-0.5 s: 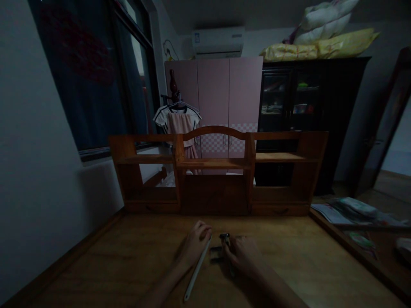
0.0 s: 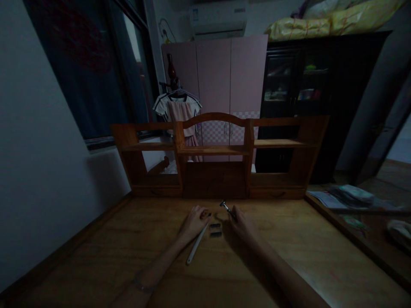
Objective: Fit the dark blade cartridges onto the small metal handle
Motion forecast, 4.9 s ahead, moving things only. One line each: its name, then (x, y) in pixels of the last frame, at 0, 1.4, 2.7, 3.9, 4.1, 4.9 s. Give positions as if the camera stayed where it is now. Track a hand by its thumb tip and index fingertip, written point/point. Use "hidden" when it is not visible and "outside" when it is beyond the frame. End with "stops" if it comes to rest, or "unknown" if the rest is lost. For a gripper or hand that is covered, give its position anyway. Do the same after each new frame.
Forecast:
metal razor handle: hidden (220, 216) (222, 216) (232, 207) stops
dark blade cartridge: hidden (216, 213) (217, 212) (217, 225) stops
left hand: (209, 217)/(209, 212) (214, 213)/(218, 214) (215, 215)/(218, 215) (216, 226)/(216, 227) (215, 226)/(216, 227) (218, 226)/(217, 214)

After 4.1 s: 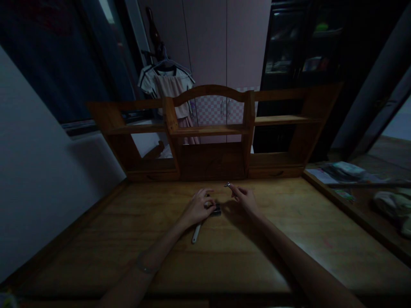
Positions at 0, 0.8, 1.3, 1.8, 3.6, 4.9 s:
white toothbrush: (198, 228) (198, 228) (198, 228) (198, 228) hidden (209, 185)
left hand: (215, 206)/(215, 207) (217, 206)/(216, 195) (216, 206)/(214, 194) (207, 196)/(204, 194) unknown

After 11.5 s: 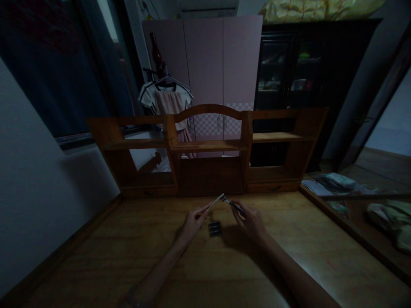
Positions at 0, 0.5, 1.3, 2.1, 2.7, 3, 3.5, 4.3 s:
metal razor handle: (234, 206) (234, 205) (234, 205) (234, 206) (235, 204) (235, 204) (236, 198) (236, 199)
right hand: (235, 211)/(232, 204) (236, 211)/(232, 204) (236, 211)/(232, 204) (236, 211)/(233, 205) (237, 211)/(235, 204) (237, 210)/(235, 204) (241, 201)/(239, 203) (241, 199)/(237, 205)

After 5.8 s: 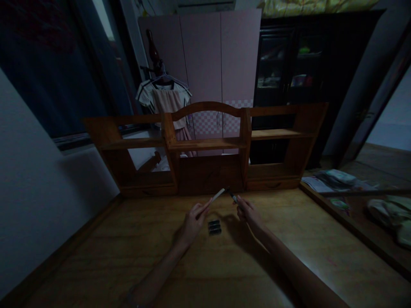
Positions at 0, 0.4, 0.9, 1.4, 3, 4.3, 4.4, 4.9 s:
right hand: (239, 198)/(235, 204) (234, 201)/(231, 209) (232, 203)/(231, 210) (235, 203)/(233, 209) (235, 203)/(231, 208) (235, 202)/(231, 207) (237, 201)/(233, 207) (234, 204)/(231, 210)

